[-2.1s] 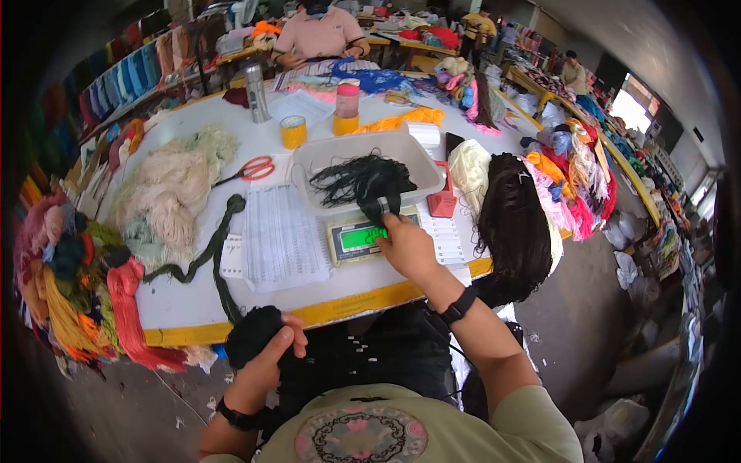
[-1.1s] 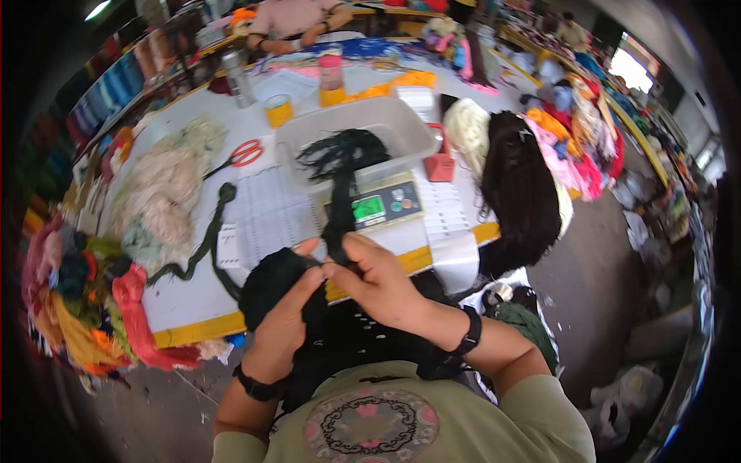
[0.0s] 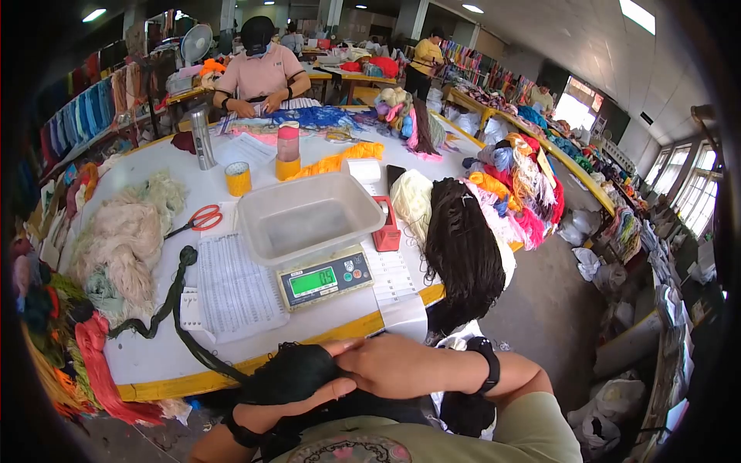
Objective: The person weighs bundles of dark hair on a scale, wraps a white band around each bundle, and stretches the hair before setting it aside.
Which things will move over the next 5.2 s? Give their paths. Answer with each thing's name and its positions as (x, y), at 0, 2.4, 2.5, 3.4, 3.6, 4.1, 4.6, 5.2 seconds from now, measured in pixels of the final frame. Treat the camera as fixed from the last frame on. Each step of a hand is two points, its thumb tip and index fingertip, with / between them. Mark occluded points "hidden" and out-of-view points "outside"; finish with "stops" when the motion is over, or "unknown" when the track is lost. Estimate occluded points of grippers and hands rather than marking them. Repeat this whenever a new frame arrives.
large dark green thread bundle: (289, 374) hidden (237, 362) (237, 364) (237, 364) stops
right hand: (348, 382)/(353, 372) outside outside unknown

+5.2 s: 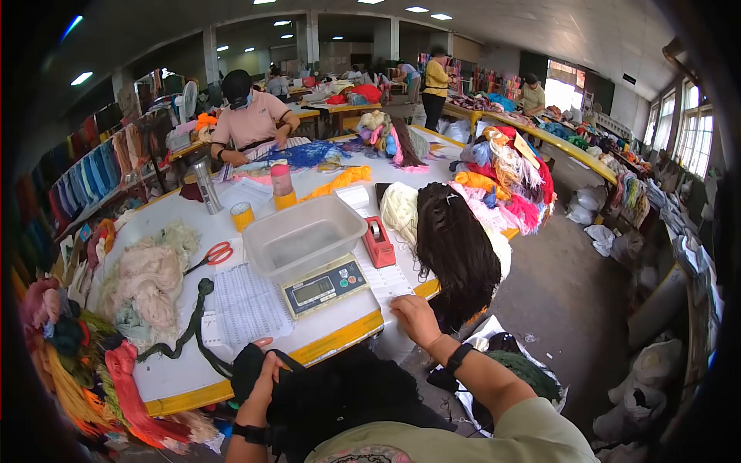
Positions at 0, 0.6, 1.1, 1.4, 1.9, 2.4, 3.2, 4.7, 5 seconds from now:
large dark green thread bundle: (249, 370) (289, 356) (286, 369) (279, 371) (275, 384) (272, 366) (216, 372) (219, 353) (176, 378)
small white label band: hidden hidden (323, 360) (309, 345) (306, 356) (303, 369) hidden hidden hidden
left hand: (273, 354)/(273, 343) (323, 348)/(323, 328) (327, 366)/(328, 368) (315, 362)/(301, 322) (312, 362)/(313, 355) (304, 365)/(314, 385) (227, 365)/(236, 371) (254, 355)/(258, 327) (168, 389)/(185, 392)
right hand: (395, 313)/(395, 308) (396, 318)/(393, 313) (329, 356)/(315, 349) (312, 353)/(302, 339) (313, 358)/(306, 335) (314, 367)/(311, 360) (362, 359)/(356, 352) (272, 338)/(275, 343) (351, 326)/(360, 343)

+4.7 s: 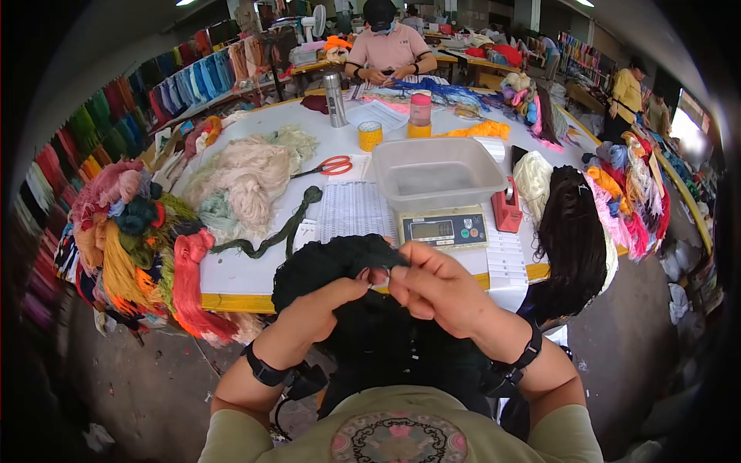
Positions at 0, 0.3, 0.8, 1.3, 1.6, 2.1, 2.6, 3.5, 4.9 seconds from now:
large dark green thread bundle: (324, 269) (257, 284) (183, 319) (203, 293) (264, 286) (264, 283) (268, 283) (260, 316) (316, 301)
small dark green thread hank: hidden (426, 293) (499, 342) (532, 214) (479, 84) (428, 173) (434, 178) (535, 187) (478, 276)
left hand: (368, 282)/(380, 252) (243, 295)/(263, 303) (94, 256)/(96, 261) (231, 247)/(240, 239) (290, 253)/(292, 256) (289, 254)/(290, 256) (294, 256)/(294, 256) (232, 270)/(235, 266) (263, 251)/(270, 246)
right hand: (398, 269)/(398, 276) (480, 282)/(479, 304) (577, 316)/(578, 326) (624, 129)/(600, 124) outside (446, 192)/(453, 187) (482, 223)/(474, 202) (655, 194)/(644, 192) (510, 259)/(505, 261)

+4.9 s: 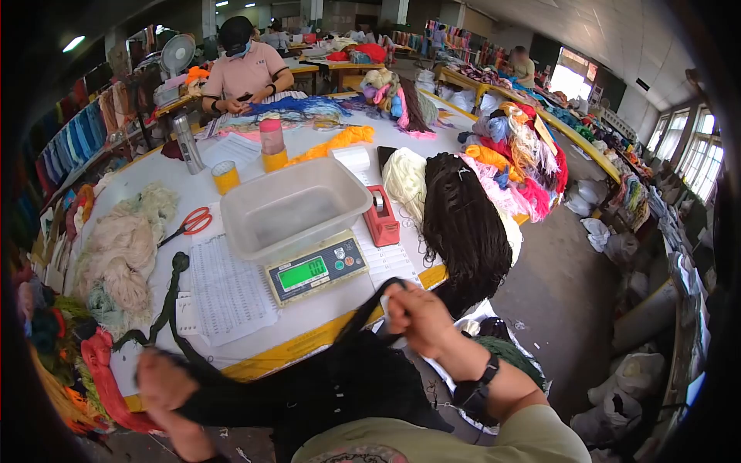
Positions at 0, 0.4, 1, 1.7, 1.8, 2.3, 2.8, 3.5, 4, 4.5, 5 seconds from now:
large dark green thread bundle: (208, 397) (273, 381) (274, 387) (296, 389) (298, 390) (287, 392) (286, 409) (284, 392) (285, 388) stops
small white label band: hidden hidden hidden (364, 376) (354, 382) (332, 368) (329, 371) (336, 392) (333, 398) (325, 392) (326, 381)
left hand: (141, 362)/(143, 357) (318, 382)/(319, 347) (316, 378)/(326, 362) (345, 381)/(343, 348) (350, 387)/(345, 350) (338, 388)/(323, 345) (326, 388)/(318, 356) (329, 386)/(326, 390) (325, 386)/(326, 394) (326, 381)/(329, 392) (324, 377)/(333, 387)
right hand: (392, 289)/(388, 293) (327, 388)/(330, 376) (420, 294)/(418, 279) (380, 363)/(378, 358) (369, 378)/(361, 373) (338, 372)/(329, 356) (336, 380)/(323, 356) (345, 390)/(333, 379) (345, 396)/(333, 385) (338, 393)/(336, 381) (336, 382)/(337, 374)

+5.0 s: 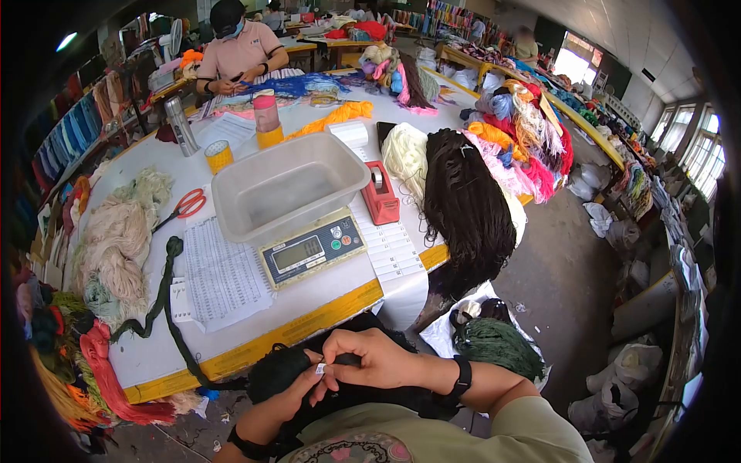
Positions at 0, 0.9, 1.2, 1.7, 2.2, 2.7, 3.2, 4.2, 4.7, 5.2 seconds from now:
large dark green thread bundle: (278, 374) (280, 375) (280, 374) (276, 376) (276, 377) (276, 376) (150, 399) (167, 381) (175, 389) (190, 369)
small dark green thread hank: hidden hidden hidden (341, 359) (342, 362) (341, 362) (282, 366) hidden hidden hidden
small white label band: (321, 369) (322, 363) (321, 361) (321, 366) (321, 368) (322, 368) (204, 392) hidden hidden hidden
left hand: (319, 365)/(329, 376) (322, 365)/(330, 372) (319, 362)/(328, 371) (317, 366)/(316, 363) (315, 366)/(318, 367) (316, 367)/(317, 365) (129, 403)/(140, 402) (164, 351)/(215, 328) (182, 409)/(233, 321) (192, 353)/(227, 317)
right hand: (331, 371)/(332, 362) (329, 367)/(334, 359) (330, 368)/(334, 359) (330, 372)/(329, 356) (331, 375)/(329, 359) (332, 373)/(331, 360) (421, 313)/(409, 304) (268, 365)/(268, 362) (252, 350)/(243, 333) (241, 352)/(238, 347)

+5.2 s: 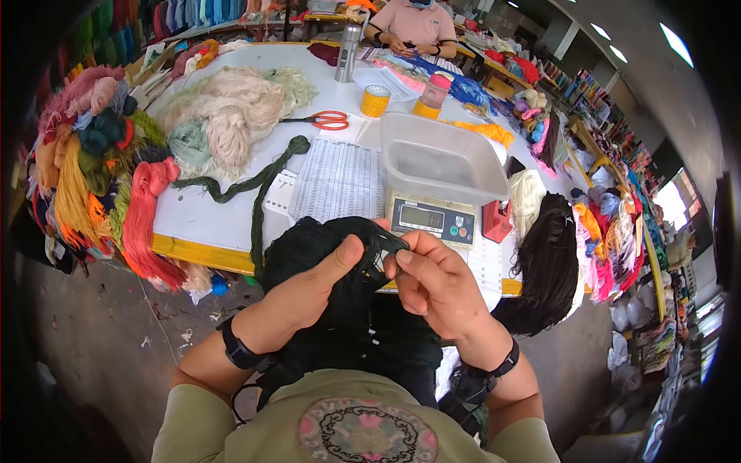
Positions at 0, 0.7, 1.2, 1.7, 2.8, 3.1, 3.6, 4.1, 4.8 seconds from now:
large dark green thread bundle: (318, 252) (265, 264) (273, 317) (249, 347) (285, 316) (275, 310) (346, 264) (384, 304) (390, 305)
small dark green thread hank: hidden (321, 250) (409, 153) (482, 90) (422, 167) (425, 167) (427, 204) (441, 231) (444, 221)
left hand: (354, 238)/(385, 228) (310, 277)/(330, 258) (247, 326)/(253, 335) (223, 344)/(226, 350) (320, 344)/(330, 357) (311, 326)/(343, 310) (384, 261)/(405, 252) (420, 327)/(437, 301) (422, 324)/(437, 307)
right hand: (395, 264)/(393, 259) (342, 264)/(333, 267) outside unknown

